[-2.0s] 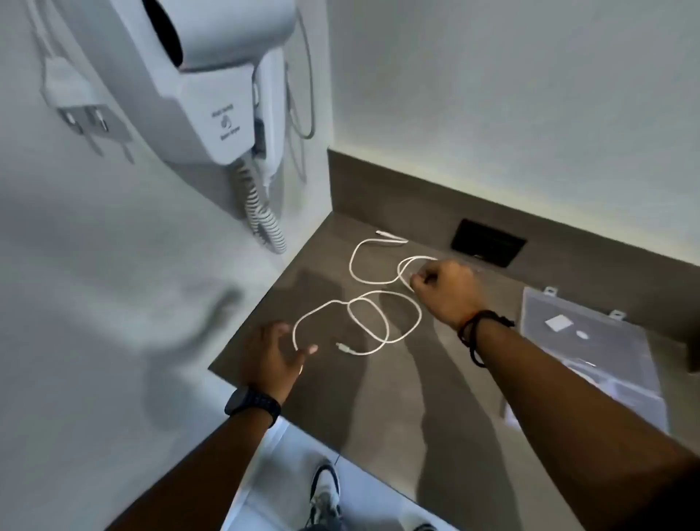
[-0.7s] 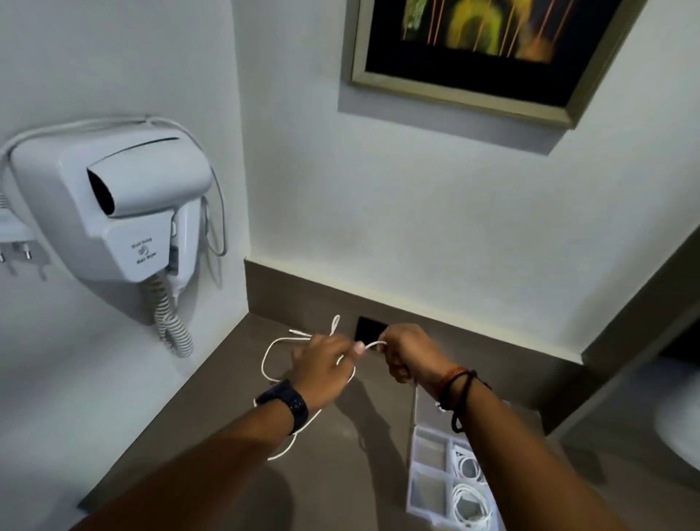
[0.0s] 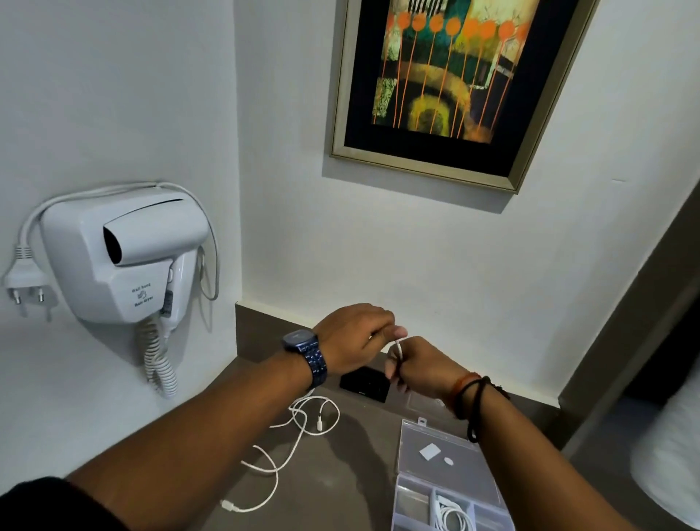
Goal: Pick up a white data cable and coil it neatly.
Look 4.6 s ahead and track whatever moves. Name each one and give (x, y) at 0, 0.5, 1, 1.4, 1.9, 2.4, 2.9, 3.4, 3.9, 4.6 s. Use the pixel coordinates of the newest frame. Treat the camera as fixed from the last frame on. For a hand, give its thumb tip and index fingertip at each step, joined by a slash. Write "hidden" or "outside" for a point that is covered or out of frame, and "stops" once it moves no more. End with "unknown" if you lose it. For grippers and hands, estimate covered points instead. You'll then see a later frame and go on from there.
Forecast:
white data cable: (394, 348) (393, 306) (372, 293) (432, 298) (404, 259) (377, 292) (533, 214) (409, 320) (418, 283) (413, 297)
left hand: (406, 324)/(377, 339) (384, 296)/(361, 329) (368, 258)/(342, 296) (381, 277)/(347, 313) (375, 263)/(348, 306) (360, 245)/(340, 290) (412, 301)/(398, 334) (366, 287)/(360, 301) (403, 264)/(410, 265) (397, 276)/(412, 278)
right hand: (409, 368)/(391, 378) (442, 256)/(441, 240) (389, 273)/(406, 329) (480, 222)/(500, 233) (449, 194)/(444, 218) (386, 287)/(419, 355) (517, 186)/(493, 206) (384, 285)/(419, 335) (418, 262)/(454, 294) (410, 269)/(450, 299)

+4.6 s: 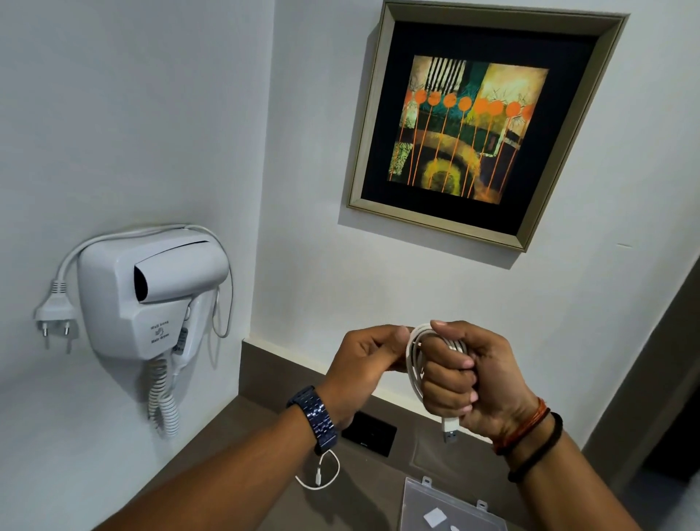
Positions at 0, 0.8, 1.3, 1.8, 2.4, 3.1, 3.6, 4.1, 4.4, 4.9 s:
white data cable: (427, 356) (422, 368) (419, 372) (416, 373) (420, 381) (414, 363) (413, 354) (412, 353) (410, 353) (408, 345)
left hand: (411, 332)/(425, 334) (412, 350)/(420, 340) (405, 359)/(414, 343) (410, 363)/(405, 354) (362, 341)/(361, 347) (399, 364)/(413, 354) (417, 359)/(426, 356) (416, 353)/(430, 359) (416, 360)/(427, 352) (413, 353)/(417, 336)
right hand: (425, 328)/(463, 361) (427, 327)/(439, 378) (435, 334)/(430, 374) (430, 335)/(434, 375) (425, 350)/(421, 372) (426, 324)/(415, 348) (430, 321)/(417, 341) (431, 326)/(416, 345) (426, 328)/(412, 342) (426, 321)/(412, 334)

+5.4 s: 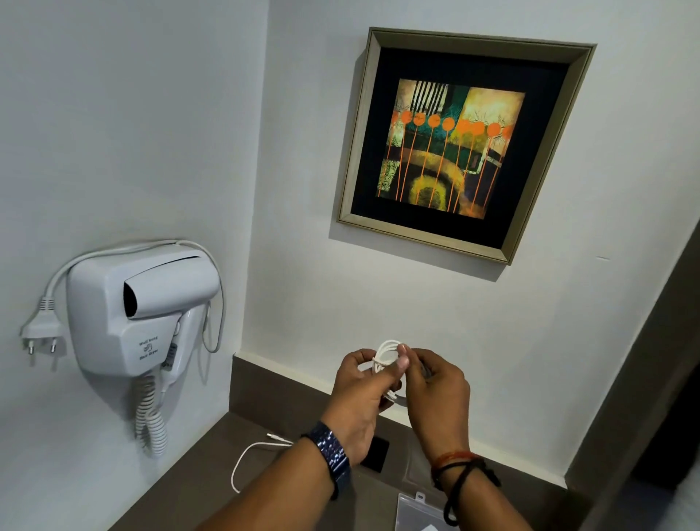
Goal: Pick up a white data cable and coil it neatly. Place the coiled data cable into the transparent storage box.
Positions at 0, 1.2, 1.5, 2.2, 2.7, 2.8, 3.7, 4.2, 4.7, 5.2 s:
white data cable: (387, 361) (394, 400) (402, 413) outside outside outside outside outside outside outside
left hand: (410, 361)/(388, 352) (372, 388)/(359, 383) (392, 400)/(389, 390) outside outside outside outside outside outside outside
right hand: (404, 348)/(392, 357) (406, 378)/(394, 385) (414, 388)/(401, 396) outside outside outside outside outside outside outside

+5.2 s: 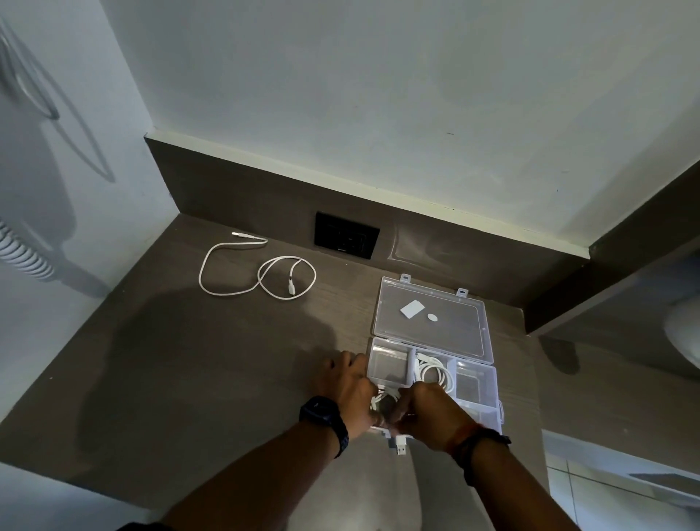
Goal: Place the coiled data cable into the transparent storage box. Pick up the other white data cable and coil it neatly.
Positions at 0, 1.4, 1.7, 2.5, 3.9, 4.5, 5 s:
white data cable: (258, 272) (258, 272) (258, 272) (258, 272) (299, 216) outside outside
left hand: (384, 416)/(370, 392) (367, 396)/(370, 391) (371, 393)/(371, 388) (370, 390)/(374, 392) (306, 218)/(291, 173) (411, 80)/(337, 108) outside
right hand: (392, 423)/(386, 418) (395, 405)/(392, 399) (389, 407)/(397, 394) (398, 412)/(404, 412) (350, 226)/(330, 213) unknown

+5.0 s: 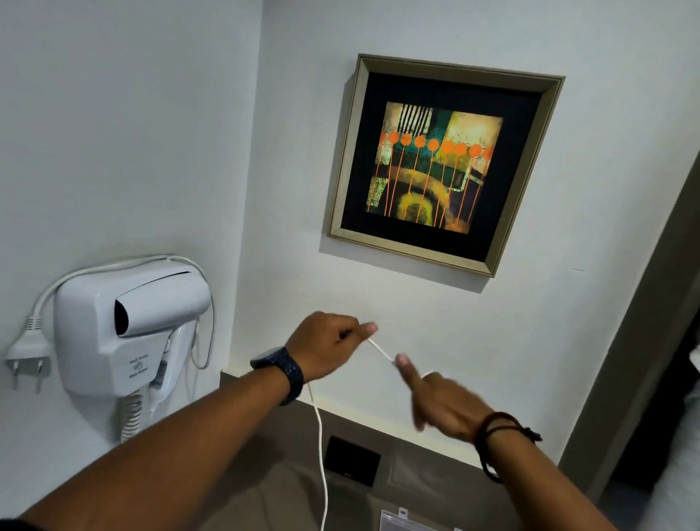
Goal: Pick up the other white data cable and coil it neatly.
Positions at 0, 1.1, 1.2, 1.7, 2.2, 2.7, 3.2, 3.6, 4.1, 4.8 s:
white data cable: (380, 349) (383, 362) (381, 363) (475, 354) (446, 323) (453, 375) (415, 375) (427, 372) stops
left hand: (374, 324)/(341, 350) (355, 300)/(328, 331) (345, 293)/(321, 325) (377, 334)/(340, 360) (383, 343)/(366, 380) (402, 391)/(391, 385) (397, 357)/(409, 363) (410, 374)/(416, 372) (404, 370)/(427, 374) (405, 386)/(419, 378)
right hand: (399, 352)/(419, 423) (401, 366)/(415, 435) (394, 345)/(397, 435) (471, 314)/(464, 325) (467, 264)/(438, 294) (412, 355)/(428, 403) (401, 363)/(425, 395) (420, 359)/(442, 391) (419, 355)/(441, 386) (417, 372)/(436, 395)

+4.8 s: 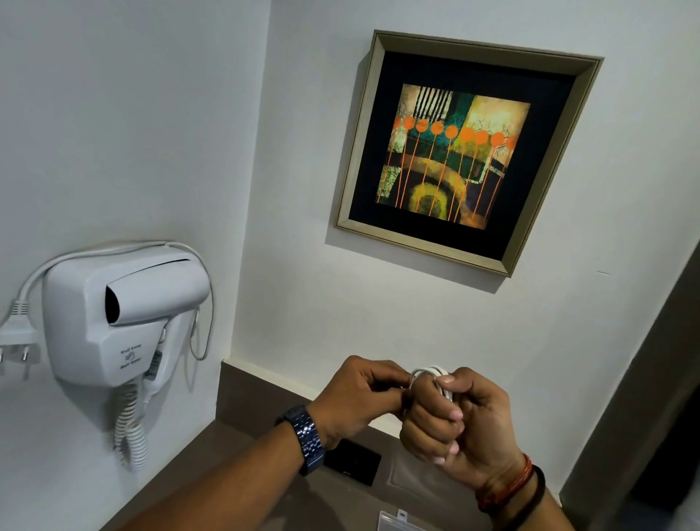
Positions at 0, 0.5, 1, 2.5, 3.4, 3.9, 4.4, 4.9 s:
white data cable: (430, 383) (439, 385) (420, 407) (412, 411) (414, 419) (399, 417) (407, 438) (421, 480)
left hand: (410, 393)/(425, 386) (420, 398)/(432, 388) (406, 389)/(413, 385) (394, 399)/(374, 381) (391, 422)/(387, 407) (366, 404)/(367, 389) (402, 420)/(395, 416) (409, 459)/(411, 457)
right hand: (424, 381)/(444, 409) (435, 382)/(456, 408) (433, 372)/(434, 403) (420, 391)/(404, 392) (429, 399)/(418, 397) (417, 398)/(405, 398) (418, 414)/(407, 414) (433, 475)/(430, 470)

